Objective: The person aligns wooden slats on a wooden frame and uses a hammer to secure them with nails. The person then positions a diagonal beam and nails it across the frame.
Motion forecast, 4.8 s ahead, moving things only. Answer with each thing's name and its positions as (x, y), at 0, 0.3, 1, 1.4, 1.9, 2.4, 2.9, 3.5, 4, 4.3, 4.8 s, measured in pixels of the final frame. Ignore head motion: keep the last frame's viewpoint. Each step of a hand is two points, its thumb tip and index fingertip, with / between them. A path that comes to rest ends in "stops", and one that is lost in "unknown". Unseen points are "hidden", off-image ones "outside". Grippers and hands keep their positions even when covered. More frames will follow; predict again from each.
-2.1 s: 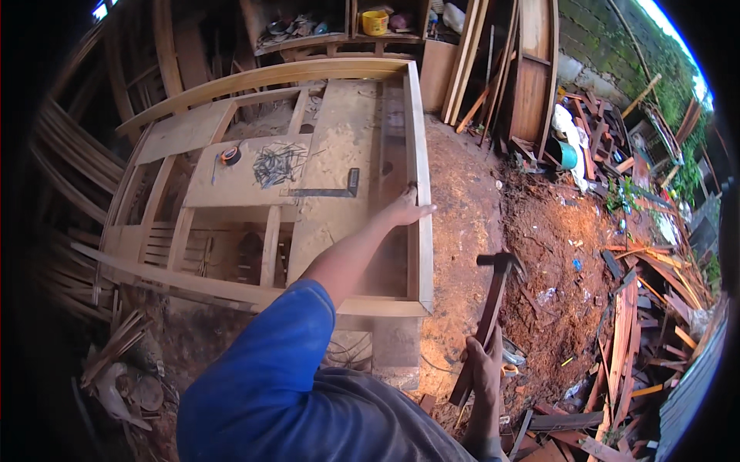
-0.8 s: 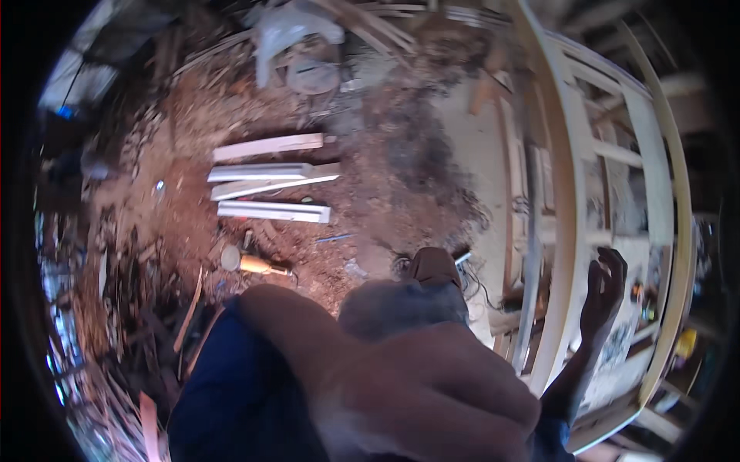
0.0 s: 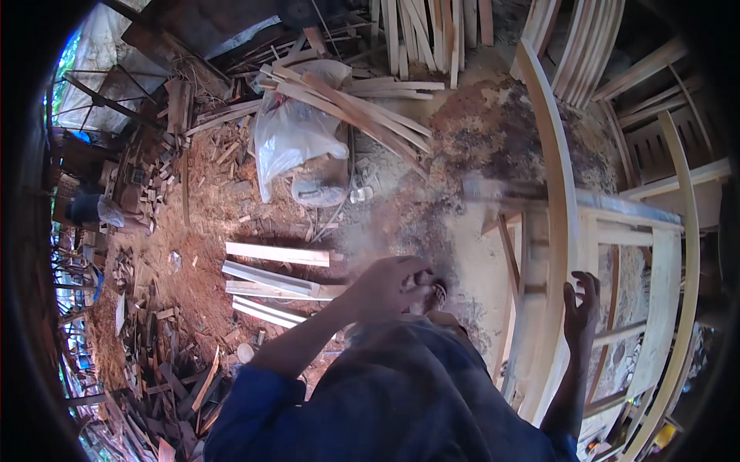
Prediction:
long pale wooden slat: (372, 109) (372, 109) (372, 109) (372, 109) (348, 111) (387, 94) (584, 165) outside outside outside outside
brownish wooden slat: (353, 115) (353, 115) (337, 109) (324, 124) (340, 125) hidden hidden hidden hidden hidden hidden
left hand: (425, 294)/(430, 278) (372, 206)/(371, 203) (320, 90)/(317, 87) (304, 105)/(304, 103) (310, 95)/(313, 92) (333, 101)/(330, 103) (435, 173)/(449, 169) outside outside outside outside
right hand: (569, 286)/(574, 275) (560, 216)/(565, 208) (446, 158)/(452, 159) (437, 136)/(441, 139) (436, 142)/(443, 145) (417, 190)/(420, 202) (385, 346)/(388, 350) (332, 440)/(329, 437) (312, 424)/(310, 419) outside outside

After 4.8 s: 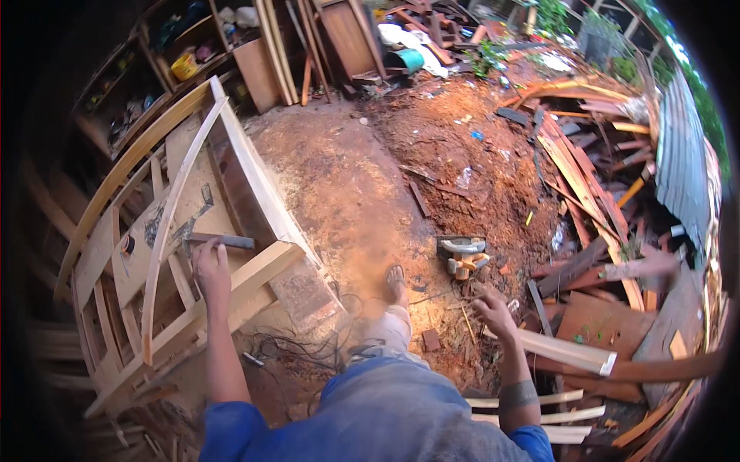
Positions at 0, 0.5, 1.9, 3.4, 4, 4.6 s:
claw hammer with wooden handle: (213, 239) (215, 256) (369, 91) (336, 104) (292, 86) (254, 82)
long pale wooden slat: (169, 208) (169, 208) (193, 198) (205, 185) (196, 144) (196, 152)
small steel nail: hidden hidden hidden (177, 181) (228, 102) (229, 103)
left hand: (221, 247)/(213, 239) (228, 242)/(228, 252) (188, 166)/(191, 181) (180, 175)/(180, 178) (224, 95)/(224, 98) (227, 99)/(226, 100)
right hand: (480, 302)/(478, 302) (501, 215)/(503, 220) (340, 85)/(346, 81) (313, 93)/(318, 94) (279, 63)/(282, 62) (251, 52)/(246, 51)

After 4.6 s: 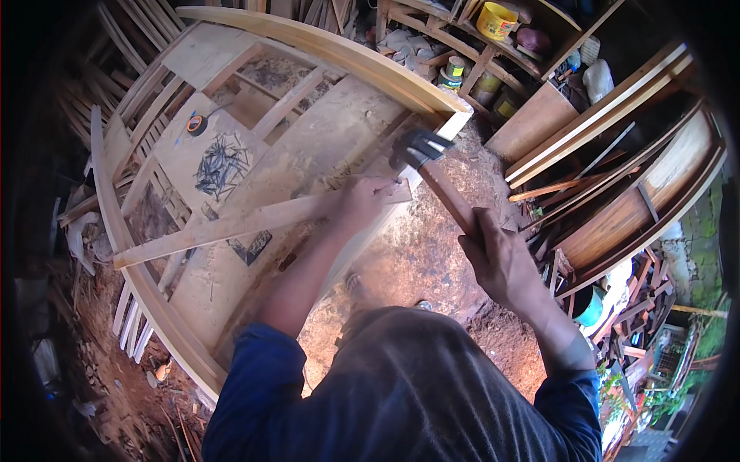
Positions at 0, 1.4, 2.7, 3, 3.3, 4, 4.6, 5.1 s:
claw hammer with wooden handle: (453, 201) (454, 207) (474, 192) (458, 207) (674, 146) (455, 211) (538, 125) (528, 133)
long pale wooden slat: (264, 218) (256, 218) (251, 220) (251, 221) (250, 223) (250, 216) (246, 223) (247, 223)
left hand: (389, 189)/(391, 183) (352, 182)/(325, 194) (348, 183)/(326, 196) (350, 184)/(327, 196) (347, 186)/(323, 198) (357, 183)/(332, 195) (351, 184)/(329, 197) (351, 185)/(330, 194)
right hand: (468, 241)/(477, 215) (466, 230)/(475, 219) (478, 225)/(488, 225) (469, 232)/(481, 232) (617, 165)/(600, 162) (479, 228)/(485, 226) (530, 180)/(536, 165) (514, 186)/(518, 185)

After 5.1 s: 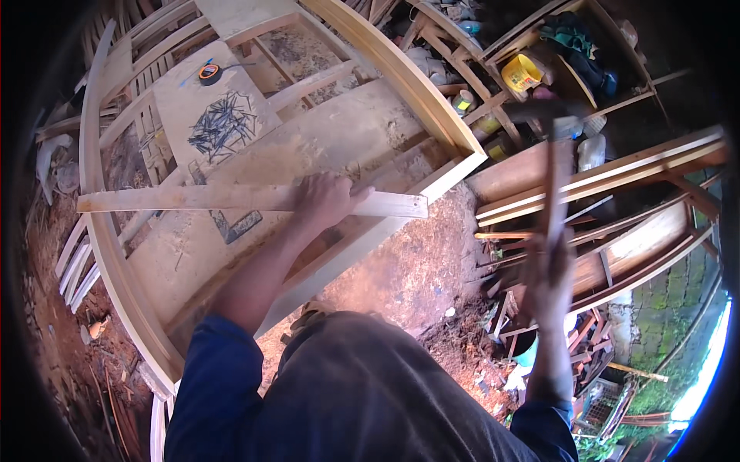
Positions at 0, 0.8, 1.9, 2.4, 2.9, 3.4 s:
claw hammer with wooden handle: (556, 202) (445, 258) (382, 239) (177, 243) (133, 205) (131, 205)
long pale wooden slat: (252, 198) (225, 195) (225, 195) (179, 183) (135, 197) (137, 195)
small steel nail: hidden hidden (70, 262) (87, 198) (77, 197) (87, 194)
left hand: (369, 191)/(341, 192) (224, 155)/(225, 154) (75, 263)/(79, 263) (85, 194)/(90, 196) (76, 191)/(80, 191) (86, 193)/(87, 188)
right hand: (532, 240)/(533, 240) (440, 283)/(449, 284) (383, 263)/(395, 268) (185, 267)/(199, 270) (141, 225)/(150, 214) (135, 224)/(146, 215)

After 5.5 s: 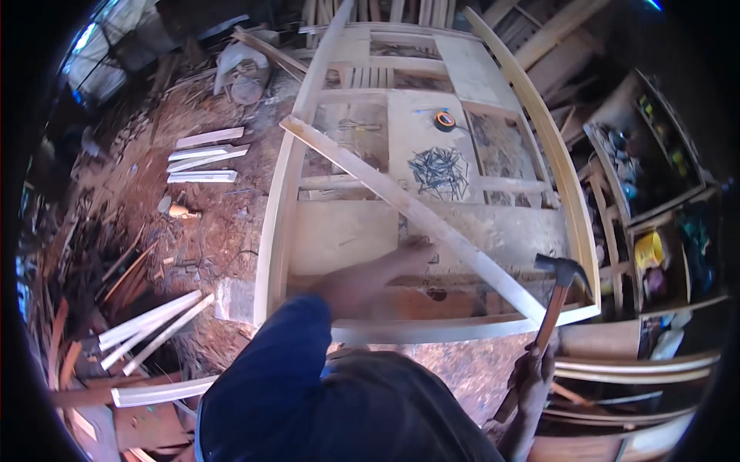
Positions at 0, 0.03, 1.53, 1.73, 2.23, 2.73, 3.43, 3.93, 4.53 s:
claw hammer with wooden handle: (545, 330) (545, 326) (434, 198) (407, 152) (393, 196) (408, 200) (360, 171) (232, 157) (271, 90)
metal try square: (405, 234) (405, 234) (273, 283) (271, 278) (276, 278) (277, 278) (280, 281) (284, 278) hidden
left hand: (428, 255)/(432, 243) (425, 258)/(427, 247) (318, 318)/(318, 317) (317, 316)/(317, 317) (318, 327)/(316, 330) (320, 326)/(316, 329) (323, 329)/(320, 331) (328, 331)/(325, 330) (321, 317)/(319, 321)
right hand: (537, 347)/(530, 348) (538, 346)/(531, 347) (431, 221)/(430, 228) (401, 183)/(403, 182) (395, 237)/(398, 241) (405, 239)/(408, 241) (366, 223)/(366, 213) (264, 178)/(245, 163) (280, 96)/(285, 92)

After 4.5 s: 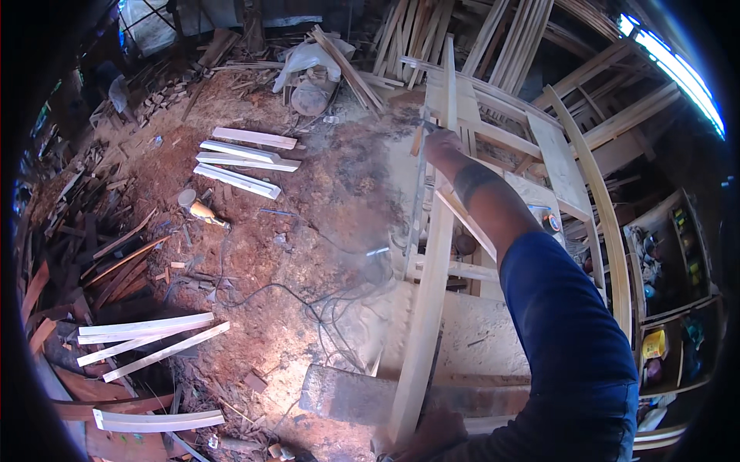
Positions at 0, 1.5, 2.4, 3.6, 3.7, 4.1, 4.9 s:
claw hammer with wooden handle: (423, 132) (627, 335) (629, 328) (579, 355) (576, 355) (549, 300) (523, 213)
long pale wooden slat: (486, 245) (486, 245) (486, 245) (486, 245) (486, 245) (518, 286) (510, 272)
metal try square: hidden (423, 395) (425, 391) (432, 420) stops
left hand: (452, 413)/(444, 415) (452, 415)/(443, 413) (447, 419)/(441, 419) (419, 212)/(419, 219) (418, 184)/(418, 195) (433, 186)/(431, 198) (435, 184)/(435, 193)
right hand: (434, 145)/(437, 141) (595, 373)/(596, 378) (593, 363)/(595, 365) (566, 377)/(566, 382) (565, 376)/(564, 381) (546, 319)/(543, 325) (521, 217)/(525, 226)

